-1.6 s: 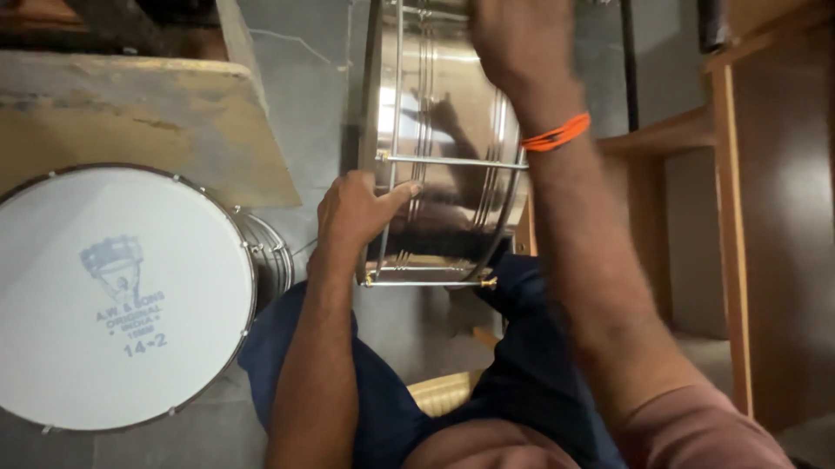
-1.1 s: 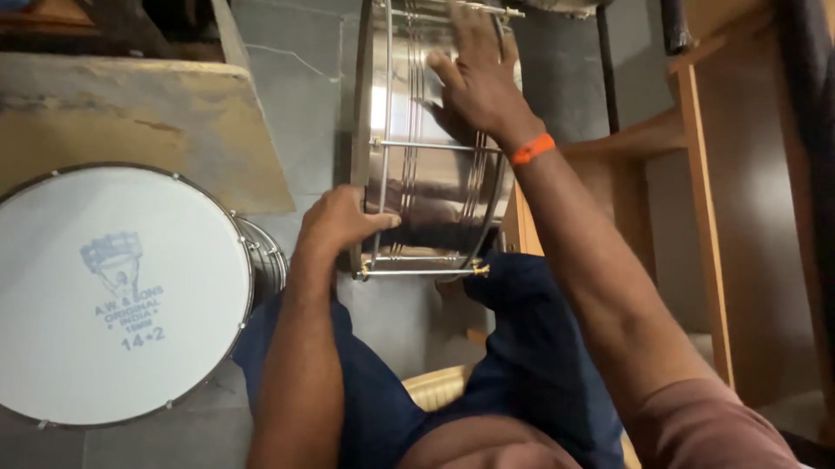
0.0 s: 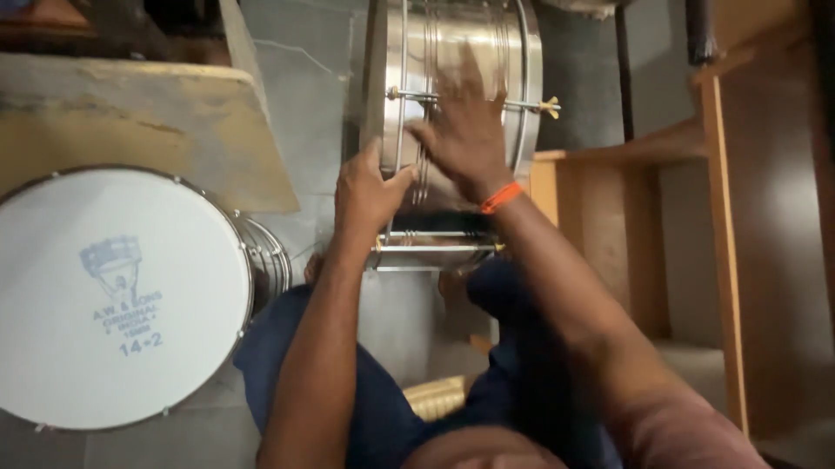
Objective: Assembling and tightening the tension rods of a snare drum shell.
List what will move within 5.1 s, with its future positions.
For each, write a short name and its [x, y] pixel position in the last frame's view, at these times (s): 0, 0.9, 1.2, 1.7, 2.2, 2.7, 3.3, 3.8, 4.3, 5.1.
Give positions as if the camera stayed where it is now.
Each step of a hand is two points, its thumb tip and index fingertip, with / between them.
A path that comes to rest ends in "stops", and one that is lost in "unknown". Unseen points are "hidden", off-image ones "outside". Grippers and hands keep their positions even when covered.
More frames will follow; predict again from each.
shiny steel snare drum shell with tension rods: [450, 124] [444, 146] [442, 153] [440, 154] [437, 157] [438, 157] [448, 126] [447, 143] [445, 151] [435, 174]
left hand: [415, 167]/[386, 145] [377, 200]/[349, 200] [383, 189]/[377, 179] [380, 192]/[376, 182] [379, 191]/[376, 181] [380, 196]/[373, 191] [383, 196]/[366, 199] [383, 198]/[372, 200] [380, 199]/[373, 197] [384, 145]/[386, 148]
right hand: [406, 123]/[433, 58] [540, 171]/[533, 185] [538, 158]/[532, 190] [532, 164]/[534, 191] [527, 181]/[525, 173] [528, 185]/[533, 169] [538, 165]/[532, 197] [533, 202]/[541, 176] [532, 191]/[539, 176] [529, 227]/[514, 232]

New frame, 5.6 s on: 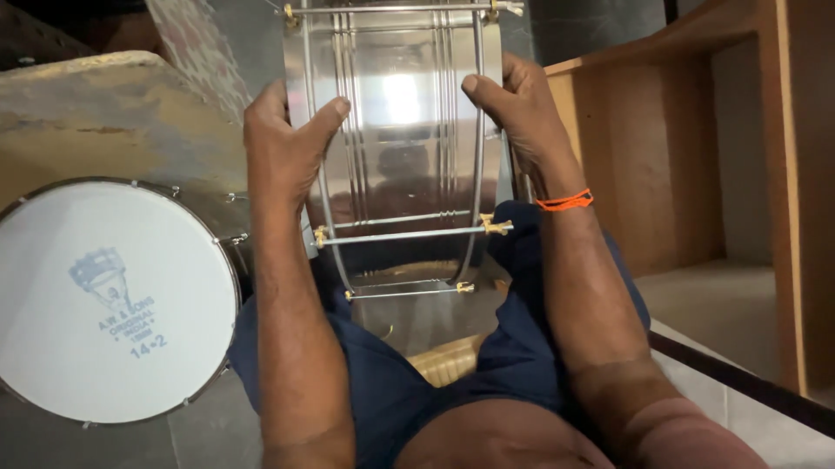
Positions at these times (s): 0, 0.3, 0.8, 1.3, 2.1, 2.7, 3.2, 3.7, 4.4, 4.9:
shiny steel snare drum shell with tension rods: [398, 137] [406, 142] [386, 99] [367, 98] [397, 119] [410, 88] [410, 127] [411, 127] [421, 119] [424, 114]
left hand: [342, 105]/[319, 102] [348, 102]/[341, 106] [321, 109]/[295, 146] [289, 102]/[271, 138] [312, 106]/[291, 140] [354, 160]/[335, 158] [346, 108]/[312, 125] [368, 121]/[345, 112] [392, 125]/[351, 107] [401, 117]/[376, 122]
right hand: [470, 82]/[465, 79] [464, 94]/[481, 107] [446, 112]/[450, 110] [433, 122]/[435, 113] [492, 57]/[490, 83] [479, 110]/[478, 99] [488, 53]/[493, 70] outside [377, 22]/outside outside

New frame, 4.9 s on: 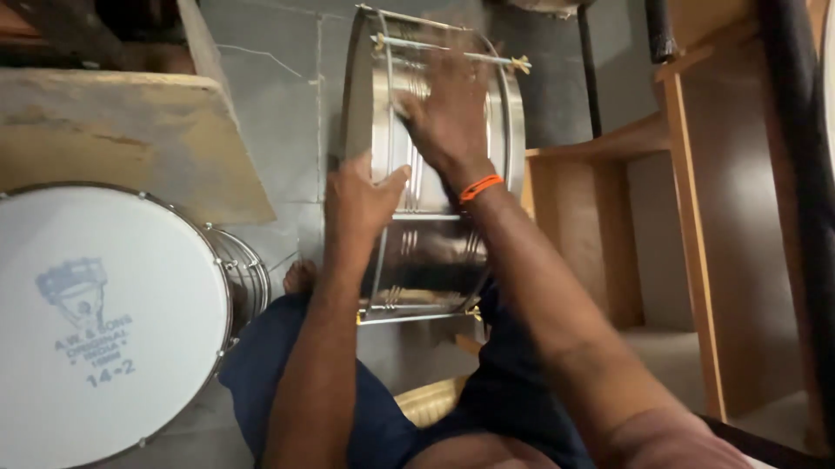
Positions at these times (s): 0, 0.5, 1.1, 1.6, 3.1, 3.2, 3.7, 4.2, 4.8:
shiny steel snare drum shell with tension rods: [431, 167] [415, 168] [396, 136] [416, 133] [415, 140] [416, 143] [392, 115] [399, 112] [398, 128]
left hand: [408, 168]/[381, 169] [369, 139]/[361, 138] [331, 168]/[317, 160] [376, 140]/[352, 135] [321, 147]/[331, 160] [337, 169]/[331, 172] [319, 131]/[301, 137] [348, 137]/[331, 120] [365, 144]/[343, 128]
right hand: [439, 75]/[475, 10] [428, 170]/[438, 121] [397, 120]/[389, 79] unknown

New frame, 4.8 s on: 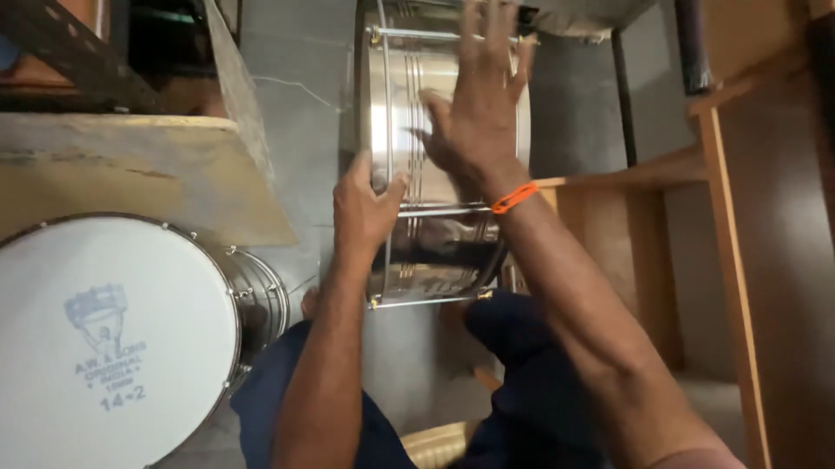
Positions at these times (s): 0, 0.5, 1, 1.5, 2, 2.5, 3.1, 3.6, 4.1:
shiny steel snare drum shell with tension rods: [441, 150] [435, 149] [365, 151] [379, 152] [437, 182] [444, 188] [439, 181] [437, 194] [434, 197]
left hand: [406, 164]/[384, 146] [394, 149]/[372, 142] [291, 131]/[274, 145] [289, 142]/[275, 162] [393, 173]/[357, 165] [413, 188]/[398, 169] [407, 228]/[389, 206] [412, 202]/[393, 175] [410, 205]/[389, 181]
right hand: [423, 76]/[476, 2] [429, 88]/[478, 22] [428, 170]/[438, 160] [444, 168]/[457, 159] [497, 281]/[499, 261] [497, 132]/[568, 61] [455, 90]/[493, 15] [464, 35]/outside [470, 19]/outside

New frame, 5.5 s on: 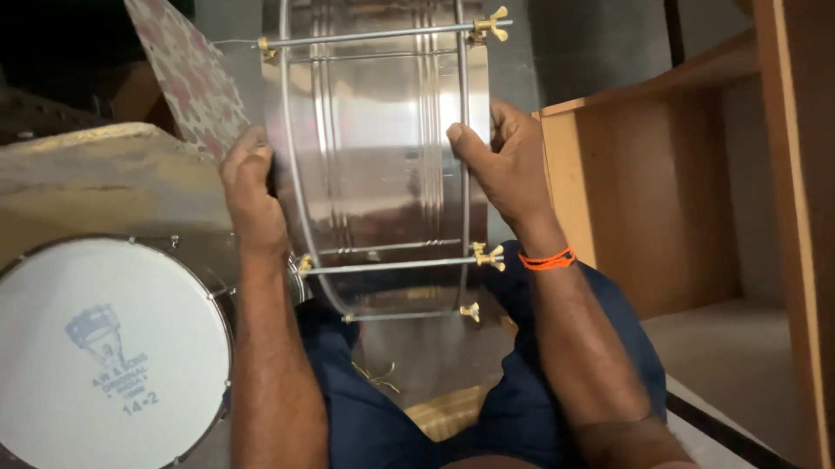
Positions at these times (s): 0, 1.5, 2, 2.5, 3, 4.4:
shiny steel snare drum shell with tension rods: [378, 150] [374, 157] [384, 181] [355, 165] [354, 160] [328, 167]
left hand: [263, 153]/[274, 157] [339, 192]/[331, 180] [339, 192]/[320, 198] [308, 190]/[295, 184] [323, 191]/[313, 186] [272, 190]/[260, 191]
right hand: [452, 126]/[456, 130] [542, 12]/[509, 60] [476, 129]/[483, 155] [486, 122]/[495, 147] outside/[356, 63] [415, 160]/[420, 164]

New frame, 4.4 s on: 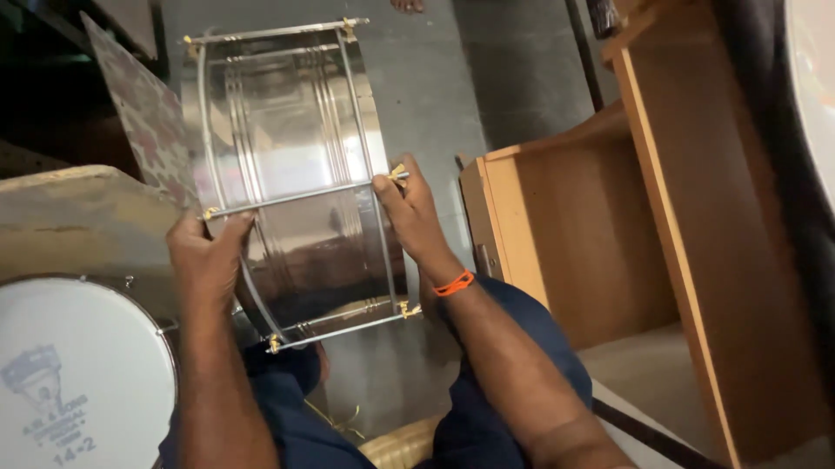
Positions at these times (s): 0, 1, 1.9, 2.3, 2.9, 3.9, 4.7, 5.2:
shiny steel snare drum shell with tension rods: [298, 185] [301, 189] [307, 174] [316, 179] [316, 201] [319, 201] [315, 212] [318, 223]
left hand: [245, 208]/[234, 210] [235, 165]/[223, 165] [263, 264]/[256, 254] [251, 165]/[215, 162] [271, 229]/[260, 227] [264, 182]/[235, 167] [264, 188]/[243, 179] [257, 188]/[247, 176]
right hand: [376, 175]/[382, 180] [364, 186]/[369, 170] [399, 263]/[402, 256] [417, 281]/[415, 271] [424, 194]/[420, 204] [440, 131]/[480, 74] [258, 187]/[268, 84] [383, 176]/[397, 161]

